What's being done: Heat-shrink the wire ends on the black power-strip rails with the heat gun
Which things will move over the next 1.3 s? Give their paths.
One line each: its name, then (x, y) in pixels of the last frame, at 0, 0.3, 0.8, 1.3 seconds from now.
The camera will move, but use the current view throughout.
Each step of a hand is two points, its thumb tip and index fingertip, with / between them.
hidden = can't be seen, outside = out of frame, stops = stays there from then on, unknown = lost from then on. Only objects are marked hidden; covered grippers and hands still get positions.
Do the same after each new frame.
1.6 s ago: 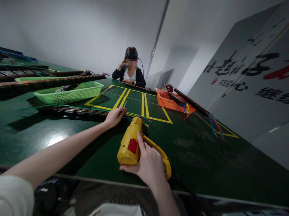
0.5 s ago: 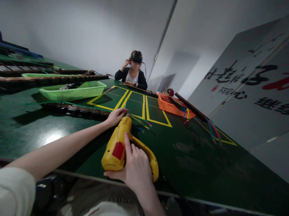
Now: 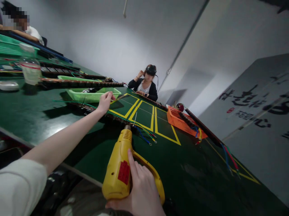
yellow heat gun: (120, 165) (118, 169) stops
black power-strip rail with long green wire: (107, 117) (107, 117) (105, 117) (128, 113)
left hand: (111, 92)/(114, 99) (64, 72)/(74, 80) (51, 81)/(64, 85) (56, 82)/(68, 87)
right hand: (108, 210)/(131, 148) outside/(127, 151) (127, 129)/(128, 121) (150, 118)/(151, 113)

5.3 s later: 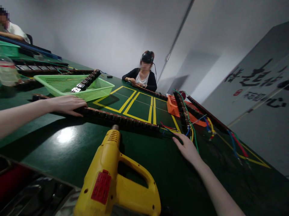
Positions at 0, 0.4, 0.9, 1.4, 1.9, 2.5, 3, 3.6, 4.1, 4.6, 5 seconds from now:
yellow heat gun: (103, 174) (103, 174) (103, 174) (113, 174) (159, 184) (146, 170) (149, 170) (162, 173) (147, 168) (148, 169) (163, 172)
black power-strip rail with colored wire ends: (102, 116) (105, 112) (97, 110) (85, 109) (73, 107) stops
left hand: (85, 114)/(84, 106) (85, 109)/(86, 102) (119, 118)/(120, 114) (107, 119)/(109, 116) (105, 114)/(108, 114) (135, 126)/(140, 123) stops
right hand: (173, 138)/(174, 133) (166, 138)/(168, 133) (148, 140)/(147, 135) (124, 146)/(123, 138) (161, 151)/(154, 142) (151, 141)/(150, 132) (151, 142)/(149, 134) (165, 146)/(161, 136) (151, 142)/(146, 131) (152, 143)/(147, 132) (167, 146)/(161, 135)

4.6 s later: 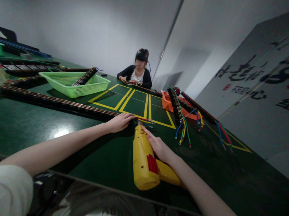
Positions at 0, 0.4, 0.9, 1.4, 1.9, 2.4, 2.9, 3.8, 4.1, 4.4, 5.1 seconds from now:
yellow heat gun: (144, 158) (158, 160) (148, 158) (141, 156) (153, 164) (158, 164) (139, 157) (154, 160) (146, 157) (140, 155) (155, 157)
black power-strip rail with colored wire ends: (68, 106) (68, 106) (67, 107) (65, 106) (65, 106) (65, 106) (66, 107) (76, 109) (76, 109) (75, 109) (66, 107)
right hand: (147, 135)/(142, 126) (161, 137)/(156, 129) (152, 135)/(148, 125) (146, 135)/(142, 124) (156, 140)/(150, 131) (162, 141)/(157, 130) (144, 135)/(139, 125) (156, 141)/(152, 132) (149, 139)/(146, 132) (142, 137)/(140, 130) (158, 136)/(154, 128)

